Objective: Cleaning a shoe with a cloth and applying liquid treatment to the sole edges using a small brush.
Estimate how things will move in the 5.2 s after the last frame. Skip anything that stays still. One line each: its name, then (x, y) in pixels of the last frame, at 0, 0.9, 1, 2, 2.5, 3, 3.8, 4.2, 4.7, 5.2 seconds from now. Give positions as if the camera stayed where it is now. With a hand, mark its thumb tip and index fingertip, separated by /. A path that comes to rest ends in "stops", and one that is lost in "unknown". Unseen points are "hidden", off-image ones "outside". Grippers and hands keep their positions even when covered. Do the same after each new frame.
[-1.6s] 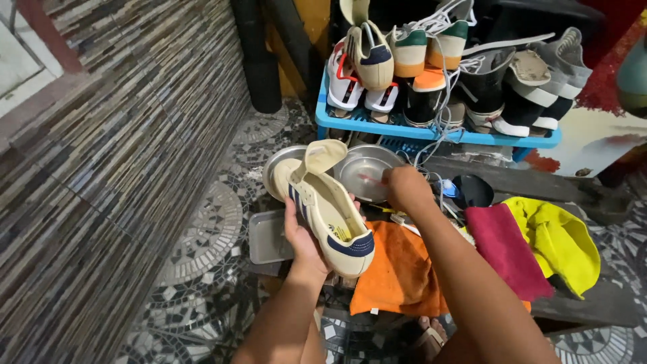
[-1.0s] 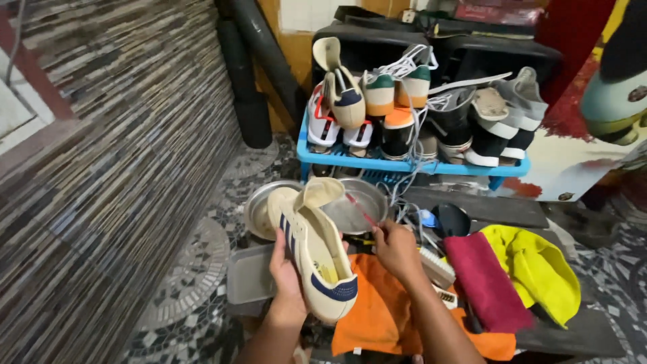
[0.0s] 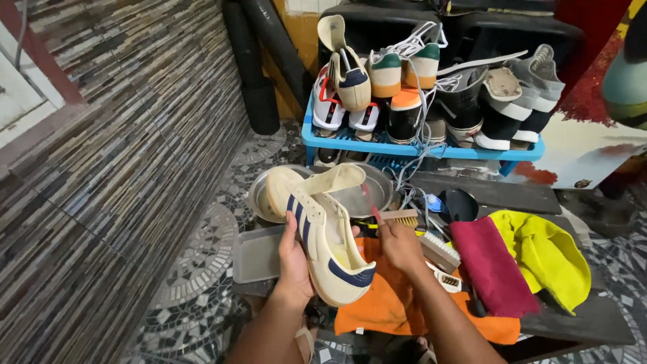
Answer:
cream sneaker with navy stripes: (321, 235) (318, 236) (318, 235) (319, 236) (328, 243) (338, 257) (347, 263) (351, 262) (348, 265) (356, 262)
red toothbrush: (374, 209) (378, 210) (383, 197) (412, 234) (388, 258) (409, 249) (420, 253) (418, 241) (420, 251) (424, 241)
left hand: (288, 214)/(336, 206) (290, 210)/(318, 202) (291, 210)/(320, 203) (290, 206)/(325, 196) (307, 209)/(338, 205) (311, 215)/(359, 214) (323, 216)/(374, 226) (328, 212)/(378, 215) (326, 214)/(378, 218) (331, 215)/(379, 217)
right hand: (382, 217)/(387, 240) (381, 222)/(378, 237) (385, 214)/(375, 231) (438, 255)/(429, 252) (404, 275)/(392, 264) (413, 255)/(408, 251) (413, 252)/(438, 255) (409, 239)/(425, 251) (415, 250)/(437, 251) (416, 245)/(437, 244)

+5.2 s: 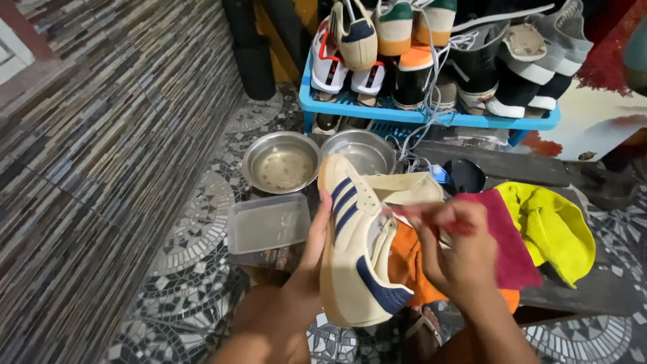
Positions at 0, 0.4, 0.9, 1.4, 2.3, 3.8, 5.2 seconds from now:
red toothbrush: (429, 218) (436, 212) (446, 220) (440, 221) (450, 216) (440, 229) (450, 221)
left hand: (329, 190)/(381, 192) (327, 191)/(378, 196) (299, 215)/(339, 220) (326, 189)/(384, 202) (328, 188)/(383, 192) (320, 190)/(381, 191) (321, 195)/(382, 200)
right hand: (420, 222)/(444, 222) (427, 210)/(448, 221) (441, 218)/(467, 224) (434, 221)/(452, 224) (440, 217)/(463, 219) (433, 229)/(455, 228) (448, 224)/(477, 220)

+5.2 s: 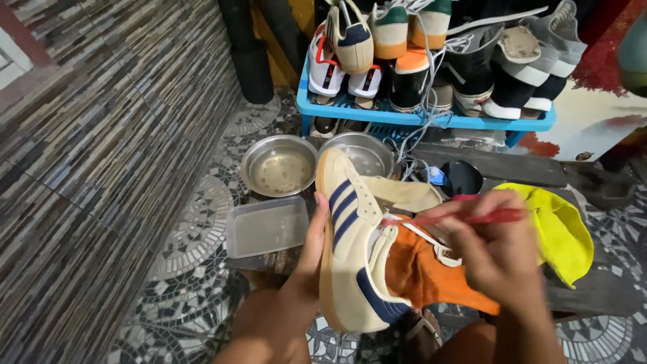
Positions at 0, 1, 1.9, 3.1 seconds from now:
red toothbrush: (451, 218) (466, 217) (451, 210) (405, 246)
right hand: (449, 221)/(477, 217) (468, 221)/(493, 219) (451, 209)/(476, 209) (404, 243)/(426, 241)

